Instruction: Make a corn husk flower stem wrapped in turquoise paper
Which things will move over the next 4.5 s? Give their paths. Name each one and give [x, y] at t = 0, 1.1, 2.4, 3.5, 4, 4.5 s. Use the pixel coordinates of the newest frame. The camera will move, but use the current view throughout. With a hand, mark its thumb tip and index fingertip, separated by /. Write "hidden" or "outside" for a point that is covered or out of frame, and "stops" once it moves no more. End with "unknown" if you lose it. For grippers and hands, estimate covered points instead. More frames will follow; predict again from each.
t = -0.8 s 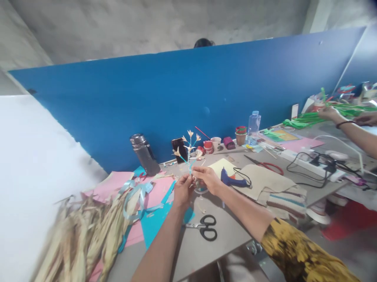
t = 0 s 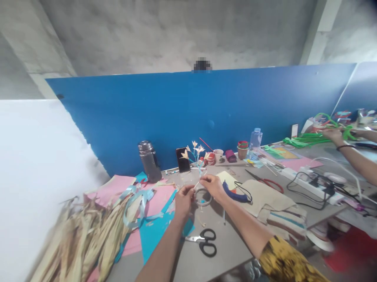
corn husk flower sprig with turquoise stem: [196, 164] [197, 155] [200, 148] [203, 150] [200, 154] [200, 154]
left hand: [196, 188]/[194, 187] [190, 186]/[191, 191] [196, 162]/[197, 161] [199, 160]/[200, 162] [201, 158]/[201, 161] [202, 159]/[201, 161]
right hand: [200, 181]/[200, 182] [200, 166]/[198, 166] unknown

